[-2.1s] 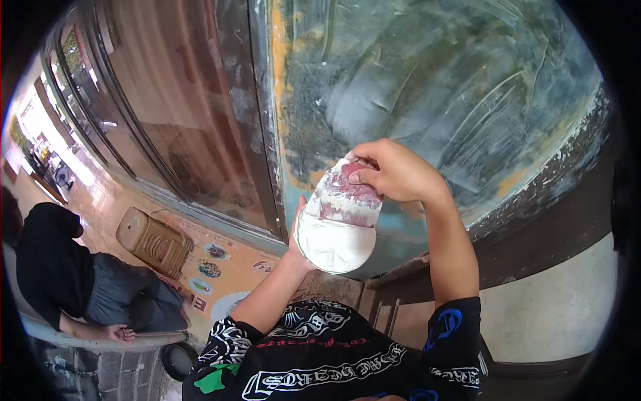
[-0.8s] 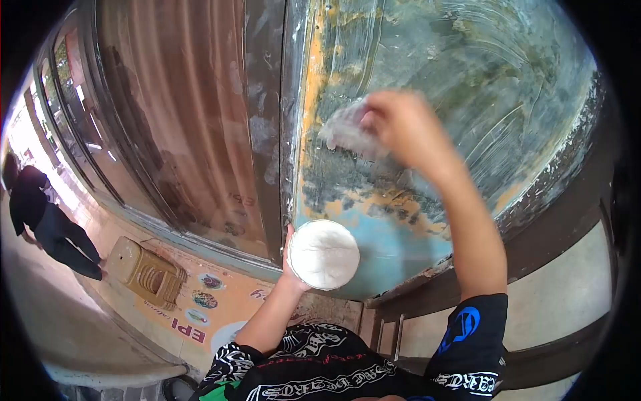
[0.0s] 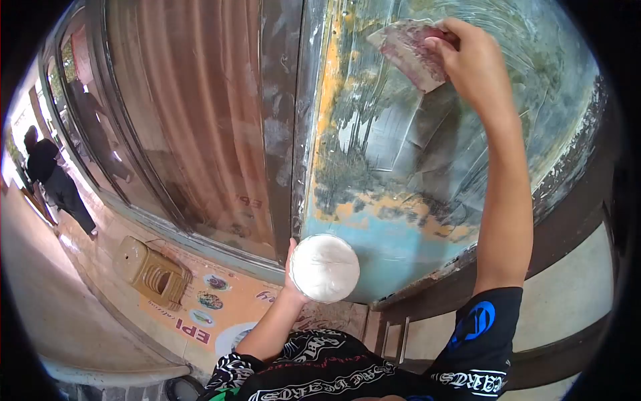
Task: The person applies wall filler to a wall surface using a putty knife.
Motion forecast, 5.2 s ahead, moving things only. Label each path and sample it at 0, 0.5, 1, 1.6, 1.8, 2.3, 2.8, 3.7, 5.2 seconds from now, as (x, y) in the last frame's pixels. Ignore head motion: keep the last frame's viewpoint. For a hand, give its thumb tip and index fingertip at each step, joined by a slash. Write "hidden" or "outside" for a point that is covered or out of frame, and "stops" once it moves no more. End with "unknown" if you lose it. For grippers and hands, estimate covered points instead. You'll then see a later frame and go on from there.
round tub of white wall filler: (324, 268) hidden hidden (325, 279) (325, 279) (330, 280) (336, 280) (346, 278) (369, 283)
red plastic putty scraper: (413, 52) (420, 56) (381, 60) (382, 71) (386, 79) (463, 24) (436, 79) (527, 93) (450, 131)
right hand: (434, 38)/(439, 37) (438, 47)/(440, 42) (402, 44)/(405, 35) (401, 55)/(405, 52) (415, 66)/(414, 63) (482, 11)/(487, 7) (457, 70)/(462, 67) (547, 98)/(545, 95) (478, 130)/(479, 127)

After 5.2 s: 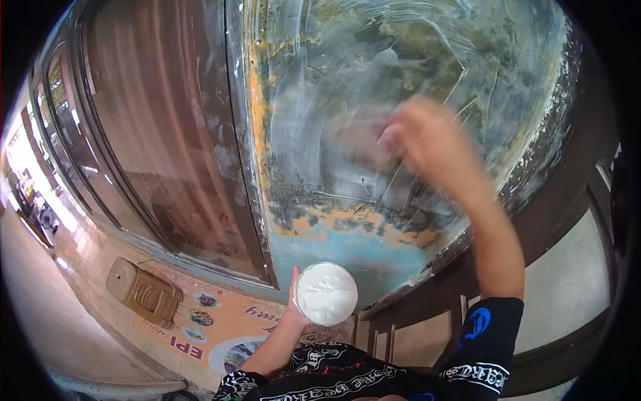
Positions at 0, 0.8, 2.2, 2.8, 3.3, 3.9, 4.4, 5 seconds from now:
round tub of white wall filler: (325, 294) (336, 296) (314, 276) (307, 275) (300, 275) (286, 277) (278, 279) (275, 285)
red plastic putty scraper: (363, 138) (374, 200) (388, 126) (398, 172) (372, 201) (353, 199) (374, 115) (434, 40)
left hand: (292, 267)/(333, 268) (306, 269)/(344, 271) (275, 257)/(314, 247) (268, 257)/(303, 248) (262, 255)/(299, 247) (246, 260)/(283, 250) (240, 262)/(274, 252) (237, 268)/(269, 257)
right hand: (395, 132)/(399, 127) (393, 195)/(393, 190) (405, 118)/(408, 110) (414, 166)/(415, 163) (385, 207)/(384, 202) (369, 196)/(366, 192) (408, 104)/(409, 99) (464, 39)/(465, 41)

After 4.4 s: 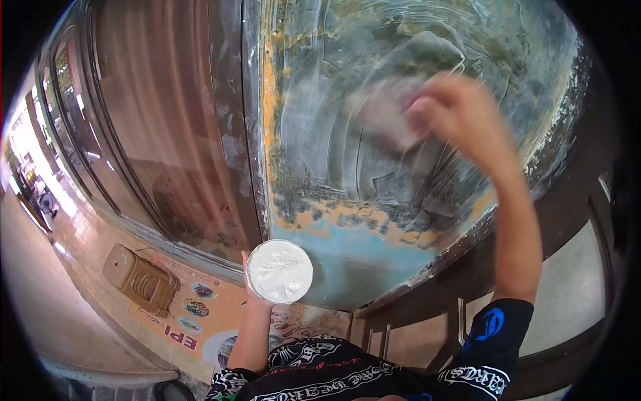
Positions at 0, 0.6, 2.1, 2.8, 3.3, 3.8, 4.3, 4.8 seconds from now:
round tub of white wall filler: (279, 272) (276, 277) (278, 285) (302, 289) (319, 294) (338, 296) (342, 298) (337, 301)
red plastic putty scraper: (389, 112) (451, 44) (341, 205) (389, 179) (455, 166) (413, 219) (431, 229) (411, 254)
left hand: (242, 253)/(277, 245) (238, 259)/(271, 250) (238, 268)/(272, 257) (263, 269)/(299, 260) (279, 277)/(316, 267) (304, 277)/(338, 270) (308, 278)/(342, 272) (303, 280)/(338, 274)
right hand: (423, 104)/(423, 99) (480, 46)/(480, 47) (359, 198)/(357, 194) (412, 173)/(411, 170) (475, 173)/(481, 172) (426, 221)/(431, 223) (439, 235)/(442, 242) (416, 263)/(414, 267)

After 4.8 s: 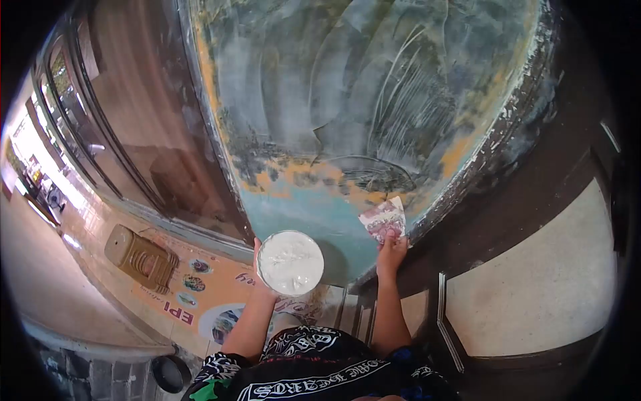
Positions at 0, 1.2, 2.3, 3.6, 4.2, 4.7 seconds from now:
round tub of white wall filler: (290, 263) (222, 241) (215, 242) (221, 248) (218, 245) (214, 238)
red plastic putty scraper: (385, 220) (240, 224) (227, 227) (214, 224) (213, 219) (209, 199)
left hand: (255, 239)/(292, 234) (192, 221)/(225, 210) (187, 218)/(220, 211) (192, 215)/(221, 206) (189, 214)/(219, 206) (185, 206)/(216, 195)
right hand: (390, 230)/(389, 235) (247, 205)/(248, 212) (230, 205)/(235, 214) (206, 200)/(216, 208) (206, 198)/(215, 205) (213, 177)/(219, 184)

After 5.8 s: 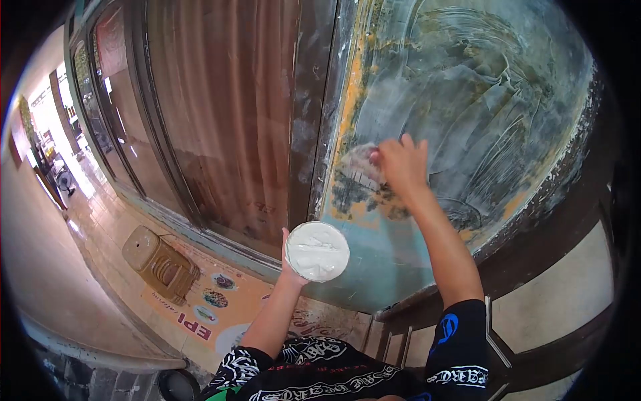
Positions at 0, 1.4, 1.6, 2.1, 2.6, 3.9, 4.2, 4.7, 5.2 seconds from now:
round tub of white wall filler: (317, 252) (310, 258) (309, 260) (308, 265) hidden (313, 261) (315, 262) (318, 263) (320, 261)
red plastic putty scraper: (364, 163) (357, 118) (365, 122) (370, 105) (348, 180) (394, 144) (369, 204) (433, 154) (390, 201)
right hand: (376, 154)/(382, 155) (379, 108)/(380, 106) (373, 118)/(384, 118) (377, 94)/(390, 96) (361, 167)/(363, 165) (414, 139)/(419, 138) (386, 202)/(389, 201) (452, 159)/(457, 160) (402, 196)/(408, 196)

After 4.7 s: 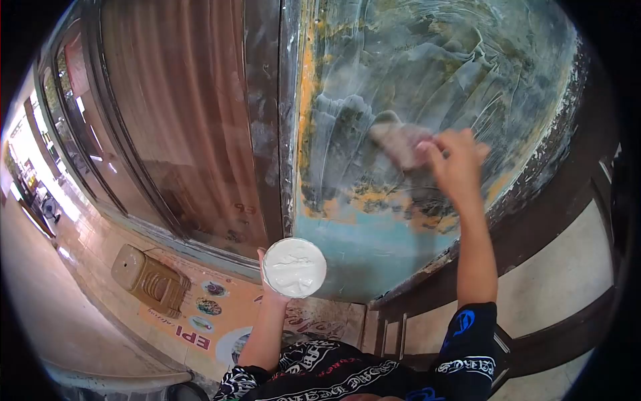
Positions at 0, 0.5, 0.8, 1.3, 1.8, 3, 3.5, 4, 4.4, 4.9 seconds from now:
round tub of white wall filler: (294, 268) (297, 265) (298, 265) (293, 270) (294, 269) (333, 264) (346, 258) (334, 257) (323, 259) (325, 257)
red plastic putty scraper: (403, 143) (362, 196) (388, 180) (389, 175) (376, 180) (428, 179) (410, 202) (464, 126) (474, 78) (408, 159)
left hand: (257, 251)/(291, 242) (260, 249)/(294, 240) (262, 247)/(296, 239) (258, 253)/(292, 246) (258, 251)/(293, 244) (295, 246)/(330, 237) (310, 241)/(344, 232) (296, 241)/(330, 231) (286, 244)/(319, 233) (287, 242)/(320, 231)
right hand: (425, 148)/(430, 148) (375, 190)/(381, 189) (402, 179)/(408, 178) (406, 177)/(410, 176) (394, 178)/(402, 179) (446, 175)/(452, 176) (414, 199)/(421, 197) (484, 129)/(489, 126) (497, 72)/(501, 69) (422, 156)/(427, 151)

